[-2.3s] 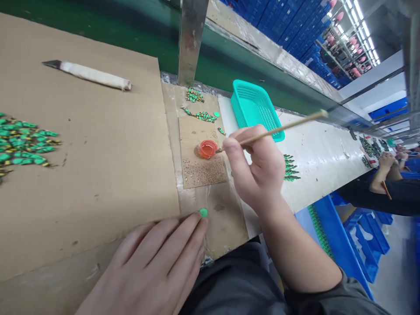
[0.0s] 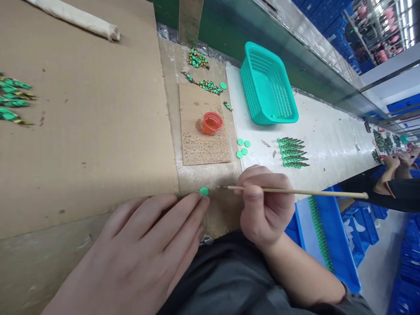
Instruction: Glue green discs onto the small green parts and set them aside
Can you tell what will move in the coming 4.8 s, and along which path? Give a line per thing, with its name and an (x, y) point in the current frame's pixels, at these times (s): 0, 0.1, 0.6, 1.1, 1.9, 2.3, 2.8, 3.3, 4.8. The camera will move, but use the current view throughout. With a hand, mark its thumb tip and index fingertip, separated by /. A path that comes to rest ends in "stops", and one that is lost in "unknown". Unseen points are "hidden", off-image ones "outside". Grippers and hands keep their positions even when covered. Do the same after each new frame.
wooden glue applicator stick: (293, 192) (303, 189) (238, 214) (257, 225) (266, 234) (263, 230) (285, 259) (290, 253) (277, 183)
small green and gold part: hidden hidden hidden hidden hidden hidden (229, 294) (256, 287) (221, 200)
left hand: (186, 237)/(207, 207) (189, 233)/(210, 203) (199, 226)/(209, 212) (158, 233)/(169, 214) unknown
right hand: (248, 190)/(241, 194) (262, 186)/(250, 185) (224, 205)/(210, 209) (232, 212)/(224, 219) (236, 221)/(230, 229) (238, 217)/(229, 226) (231, 300)/(233, 293) (252, 295)/(241, 276) (268, 197)/(264, 202)

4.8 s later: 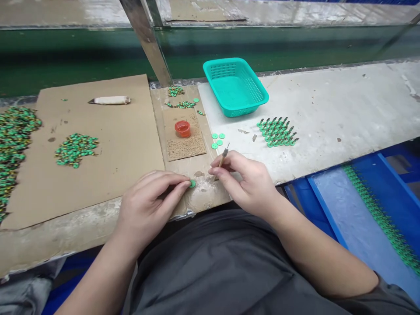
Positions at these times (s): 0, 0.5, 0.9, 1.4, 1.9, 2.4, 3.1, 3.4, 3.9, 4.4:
wooden glue applicator stick: (222, 159) (220, 170) (209, 172) (206, 174) (209, 164) (220, 157) (204, 151) (207, 147) (182, 158) (219, 155)
right hand: (212, 171)/(214, 176) (199, 181)/(209, 185) (185, 183)/(197, 183) (184, 183)/(192, 185) (188, 176)/(192, 177) (198, 181)/(206, 189) (188, 183)/(196, 191) (188, 182)/(197, 189) (186, 184)/(187, 190) (198, 179)/(196, 188)

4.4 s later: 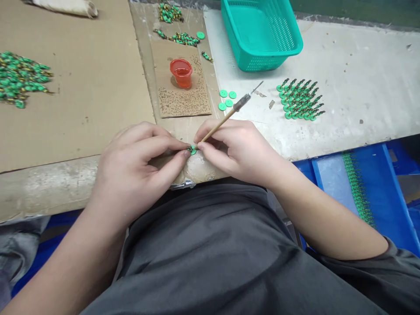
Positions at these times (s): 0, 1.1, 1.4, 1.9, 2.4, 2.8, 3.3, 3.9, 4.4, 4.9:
wooden glue applicator stick: (229, 115) (219, 112) (219, 117) (261, 138) (256, 142) (261, 140) (252, 129) (250, 123) (246, 121) (244, 118)
green disc: (193, 151) (192, 151) (192, 151) (190, 159) (193, 175) (204, 162) (209, 152) stops
small green and gold part: (191, 149) (191, 149) (190, 149) (184, 149) (186, 161) (198, 154) (208, 147) stops
left hand: (182, 149)/(186, 153) (184, 149)/(184, 155) (182, 148)/(187, 151) (177, 140)/(182, 148) (194, 144)/(184, 167) (193, 141)/(191, 160) (202, 155)/(207, 145) (203, 148)/(208, 149) stops
right hand: (199, 143)/(196, 153) (192, 142)/(186, 154) (195, 143)/(192, 153) (224, 147)/(218, 152) (224, 150)/(217, 155) (224, 148)/(219, 155) (225, 150)/(228, 162) (218, 147)/(212, 154) (217, 146)/(210, 153) (215, 147)/(209, 152)

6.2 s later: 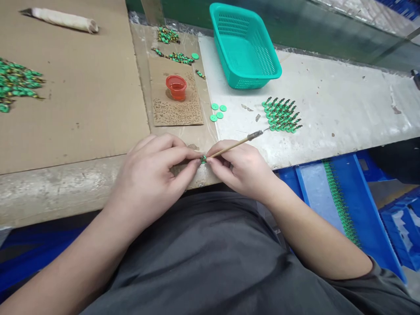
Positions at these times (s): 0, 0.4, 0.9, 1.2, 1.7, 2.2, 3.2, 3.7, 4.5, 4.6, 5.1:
wooden glue applicator stick: (238, 144) (238, 144) (228, 172) (257, 142) (267, 141) (262, 146) (262, 146) (262, 146) (292, 179) (301, 182) (315, 185)
green disc: (204, 161) (203, 161) (201, 161) (204, 159) (207, 164) (207, 176) (206, 176) (209, 160) (285, 137) (303, 132) (293, 134)
small green and gold part: (203, 158) (202, 158) (201, 158) (202, 158) (204, 159) (204, 166) (203, 163) (206, 151) (287, 132) (306, 126) (298, 131)
left hand: (196, 157)/(200, 159) (196, 156)/(200, 159) (195, 157)/(199, 160) (195, 157)/(201, 157) (202, 150)/(200, 160) (205, 152)/(190, 175) (209, 155)/(202, 170) (211, 153)/(204, 160) (293, 129)/(278, 134) (311, 124)/(297, 129) (307, 101)/(298, 103)
right hand: (208, 159)/(205, 166) (208, 158)/(204, 166) (207, 162)/(205, 176) (218, 154)/(215, 159) (232, 150)/(229, 156) (231, 152)/(226, 158) (230, 152)/(226, 158) (230, 151)/(225, 158) (269, 181)/(264, 185) (279, 182)/(274, 187) (301, 186)/(294, 190)

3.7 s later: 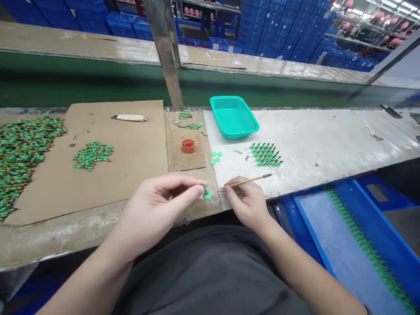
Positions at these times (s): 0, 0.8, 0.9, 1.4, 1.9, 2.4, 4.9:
wooden glue applicator stick: (249, 181) (280, 207) (289, 209) (305, 212) (290, 196) (316, 219) (207, 178)
green disc: (207, 195) (266, 173) (282, 167) stops
small green and gold part: (205, 189) (267, 168) (283, 162) (282, 167) stops
left hand: (207, 190)/(204, 195) (269, 167)/(262, 170) (284, 161)/(278, 164) (280, 145)/(276, 145) (220, 155)/(215, 153) (200, 183)/(190, 186) unknown
right hand: (225, 187)/(222, 192) (259, 209)/(255, 214) (269, 210)/(265, 215) (290, 213)/(285, 218) (290, 219)/(285, 198) (304, 221)/(295, 224) (187, 181)/(185, 182)

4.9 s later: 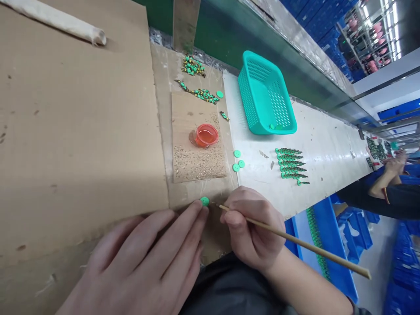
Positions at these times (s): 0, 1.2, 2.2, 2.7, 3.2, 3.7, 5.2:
wooden glue applicator stick: (292, 239) (336, 101) (269, 162) (285, 209) (277, 214) (280, 206) (272, 192)
right hand: (229, 220)/(225, 223) (245, 119)/(245, 144) (224, 164)/(231, 182) (231, 204)/(234, 218) (218, 214)/(225, 225) (224, 207)/(230, 219) (226, 203)/(230, 206)

